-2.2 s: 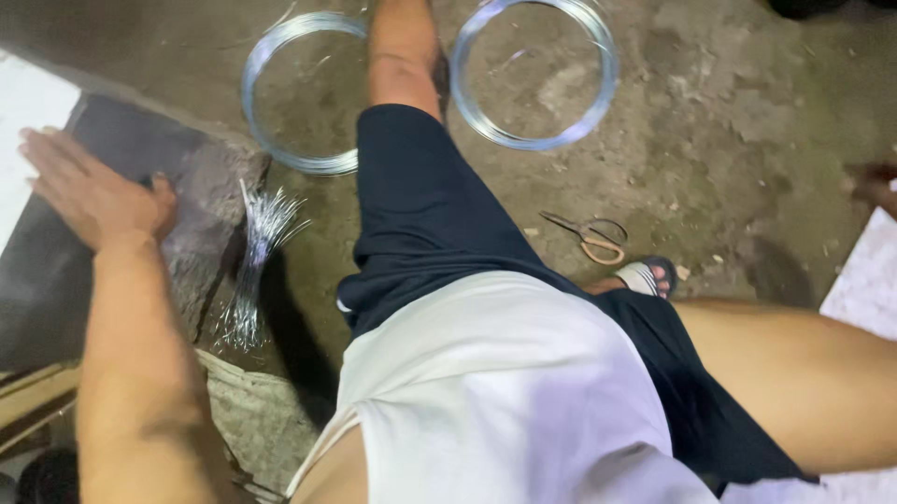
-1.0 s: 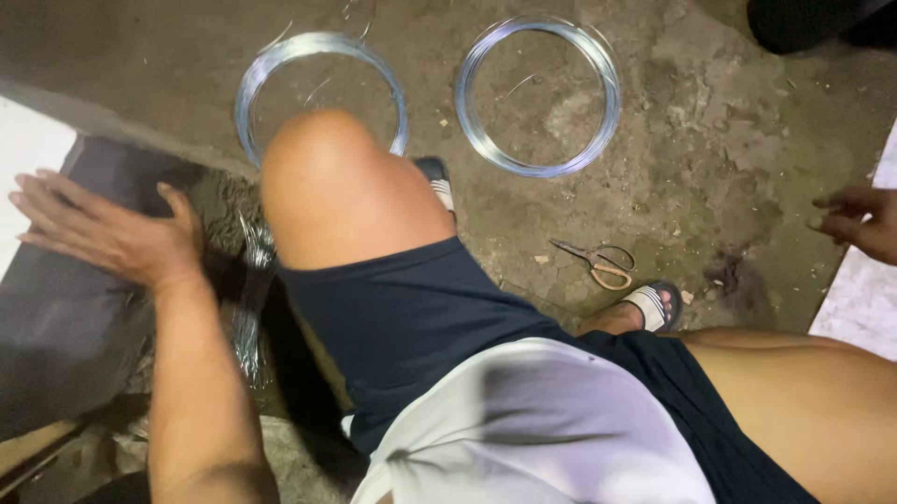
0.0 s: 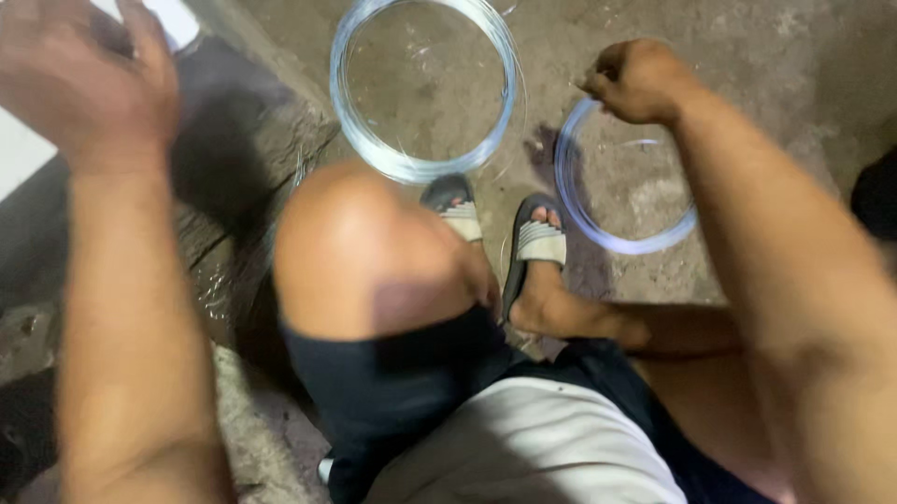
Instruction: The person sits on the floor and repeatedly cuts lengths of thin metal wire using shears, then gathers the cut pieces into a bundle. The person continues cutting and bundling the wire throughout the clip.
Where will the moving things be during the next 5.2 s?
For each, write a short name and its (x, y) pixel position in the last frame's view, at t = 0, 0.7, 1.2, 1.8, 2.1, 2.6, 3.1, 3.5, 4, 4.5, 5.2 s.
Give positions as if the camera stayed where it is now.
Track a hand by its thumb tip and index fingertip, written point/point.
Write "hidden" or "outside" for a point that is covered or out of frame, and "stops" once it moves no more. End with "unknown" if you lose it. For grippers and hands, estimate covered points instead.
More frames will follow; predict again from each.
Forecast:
curved wire offcut: outside outside outside outside outside outside (381, 66) (373, 190) (408, 148) hidden hidden
bent wire offcut: hidden outside outside outside outside outside outside (409, 94) (417, 147) (379, 258) hidden
left hand: (118, 34)/(106, 49) (132, 167)/(134, 199) (135, 187)/(136, 220) (159, 114)/(150, 159) (171, 77)/(163, 134) (197, 43)/(170, 84) (184, 65)/(153, 84) (351, 214)/(314, 149) (384, 186)/(367, 197) (372, 188)/(381, 198) (248, 287)/(244, 278)
right hand: (585, 83)/(599, 85) (487, 23)/(510, 25) outside/(505, 10) outside outside/(389, 2) outside outside (422, 144)/(423, 145) (413, 191)/(406, 193) (373, 231)/(364, 227) (492, 187)/(498, 185)

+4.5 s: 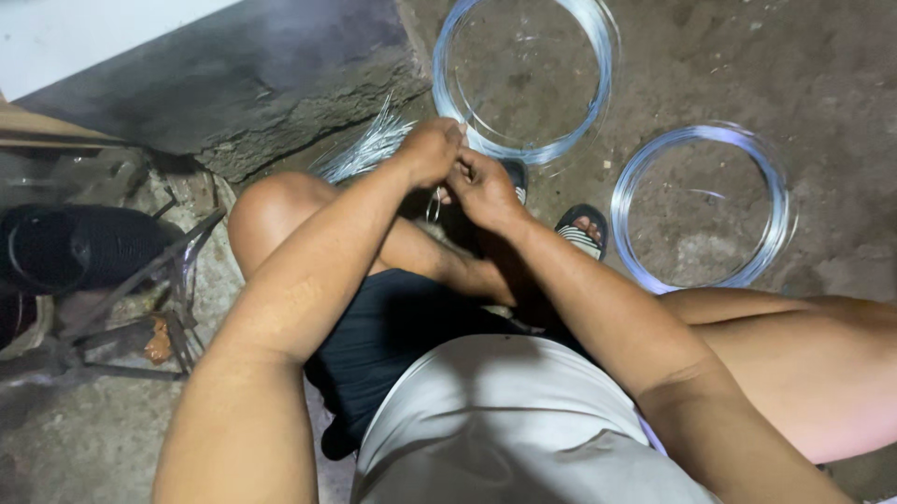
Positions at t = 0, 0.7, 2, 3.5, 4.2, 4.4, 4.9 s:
thin curved wire strand: (469, 112) (469, 112) (514, 137) (290, 73) (293, 61) (293, 55) (246, 46)
left hand: (457, 128)/(461, 143) (304, 186)/(304, 178) (518, 112)/(519, 106) (74, 135)/(53, 115) (161, 132)/(84, 86) (185, 148)/(102, 100) (154, 147)/(55, 102)
right hand: (443, 169)/(435, 163) (570, 181)/(576, 182) (577, 196)/(578, 184) (431, 123)/(453, 143) (425, 83)/(424, 69) (435, 50)/(435, 42) (389, 41)/(407, 40)

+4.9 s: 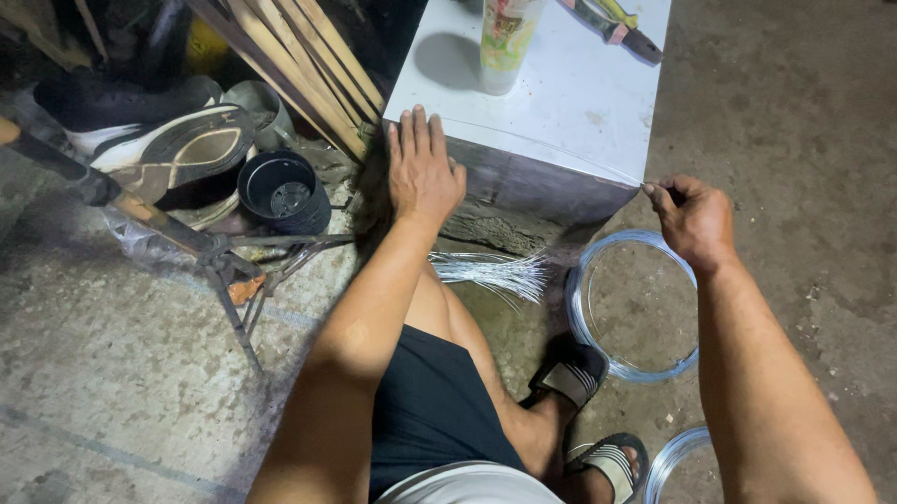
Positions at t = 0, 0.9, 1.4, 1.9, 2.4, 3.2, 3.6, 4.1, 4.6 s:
thin curved wire strand: (533, 143) (537, 142) (527, 146) (520, 143) (525, 144) (521, 151) (521, 145) (585, 196) (521, 156)
left hand: (454, 163)/(430, 112) (482, 160)/(468, 109) (469, 158)/(449, 110) (461, 160)/(441, 110) (450, 166)/(426, 111) (440, 174)/(423, 118) (452, 179)/(424, 121) (581, 202)/(582, 197) (436, 140)/(432, 131)
right hand: (649, 188)/(654, 193) (643, 196)/(644, 191) (635, 194)/(634, 186) (632, 183)/(632, 177) (642, 177)/(642, 174) (632, 180)/(632, 180) (632, 180)/(633, 181) (592, 203)/(590, 199) (612, 193)/(608, 189)

